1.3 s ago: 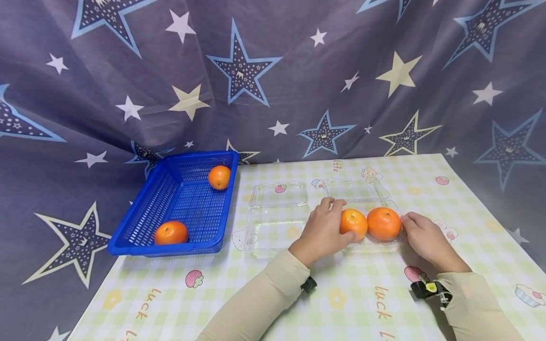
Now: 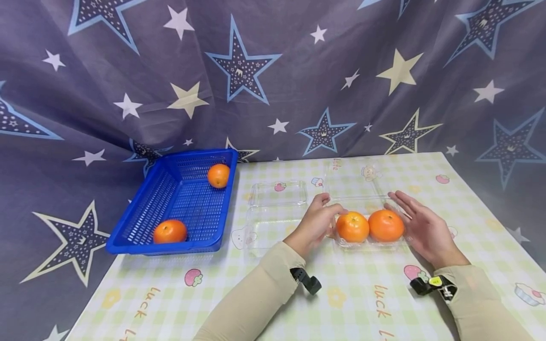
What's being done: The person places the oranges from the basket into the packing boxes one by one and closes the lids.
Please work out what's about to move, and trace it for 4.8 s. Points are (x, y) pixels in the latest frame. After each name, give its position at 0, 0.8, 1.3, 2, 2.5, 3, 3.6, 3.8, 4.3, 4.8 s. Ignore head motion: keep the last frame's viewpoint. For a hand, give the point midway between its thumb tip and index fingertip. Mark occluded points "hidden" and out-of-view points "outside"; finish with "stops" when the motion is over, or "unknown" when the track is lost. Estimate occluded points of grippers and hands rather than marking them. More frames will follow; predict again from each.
left hand: (331, 200) (329, 197) (329, 196) (331, 196) (327, 193) (330, 202) (330, 204) (328, 206) (330, 221) (334, 226)
right hand: (395, 197) (399, 197) (394, 199) (397, 198) (400, 198) (401, 198) (399, 202) (399, 206) (400, 214) (400, 221)

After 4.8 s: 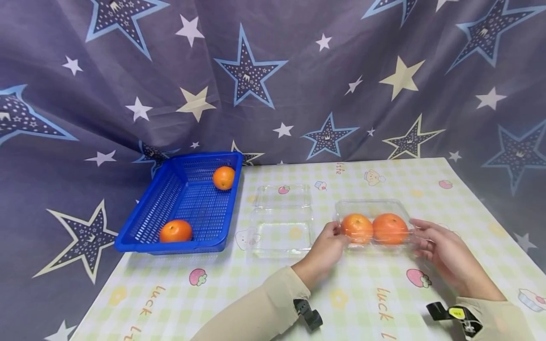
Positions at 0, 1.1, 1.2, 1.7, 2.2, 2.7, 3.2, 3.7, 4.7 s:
left hand: (338, 228) (342, 240) (345, 242) stops
right hand: (403, 223) (404, 240) stops

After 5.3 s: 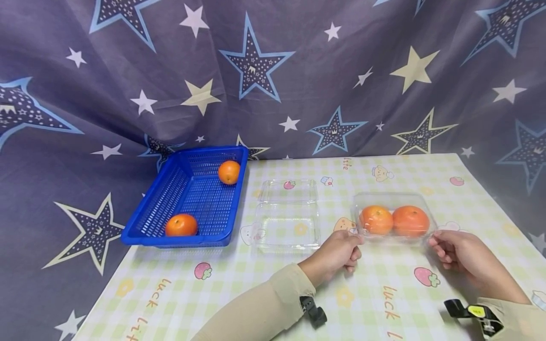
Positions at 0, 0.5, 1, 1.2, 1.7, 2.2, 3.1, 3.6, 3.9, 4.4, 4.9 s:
clear plastic clamshell box: (394, 218) (402, 218) stops
clear plastic clamshell box: (288, 217) (288, 217) (288, 217) (288, 217) (288, 217) (285, 217) (288, 216) (295, 214) (302, 214) stops
light orange fruit: (376, 220) (387, 217) stops
left hand: (354, 240) (353, 237) (304, 218) (287, 214) (267, 210) (260, 214) (262, 218) (270, 218) (275, 217) stops
right hand: (421, 236) (430, 236) (444, 229) (454, 221) (416, 194) (354, 202) (323, 227) (321, 233) (324, 233) stops

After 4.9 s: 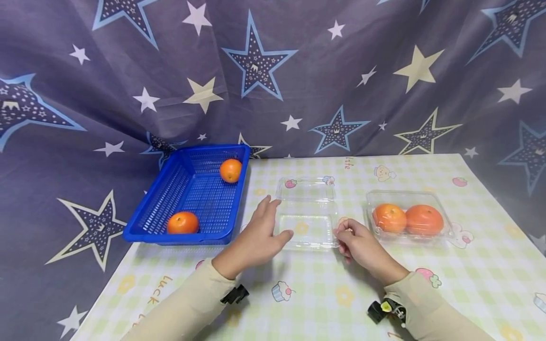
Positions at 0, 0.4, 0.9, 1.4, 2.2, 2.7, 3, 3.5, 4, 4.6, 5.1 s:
large orange: (183, 224) (183, 224) (183, 224) (183, 224) (182, 225) (184, 224) (184, 224) (187, 219) (190, 203) (196, 185) (214, 182)
left hand: (279, 213) (270, 200) (230, 179) (202, 190) (190, 218) (186, 222) (184, 221) (188, 216) (191, 200) (191, 185) (209, 183)

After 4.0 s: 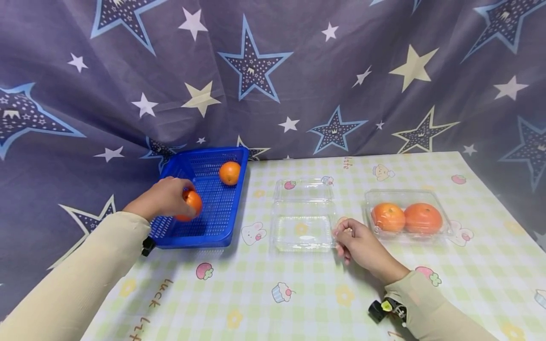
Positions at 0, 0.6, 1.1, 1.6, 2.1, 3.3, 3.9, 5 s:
large orange: (189, 206) (193, 188) (210, 185) (238, 194) (265, 200) (309, 218) (313, 222) (316, 224)
left hand: (190, 203) (190, 188) (207, 185) (237, 194) (263, 199) (305, 215) (309, 220) (310, 224)

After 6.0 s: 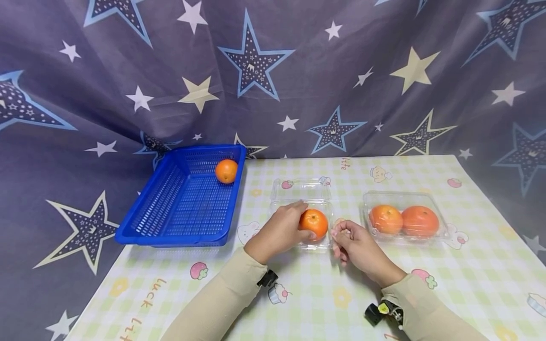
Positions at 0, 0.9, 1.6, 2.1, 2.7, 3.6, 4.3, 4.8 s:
left hand: (306, 220) (286, 202) (260, 184) (237, 170) (223, 163) (220, 162) (221, 167) (223, 169)

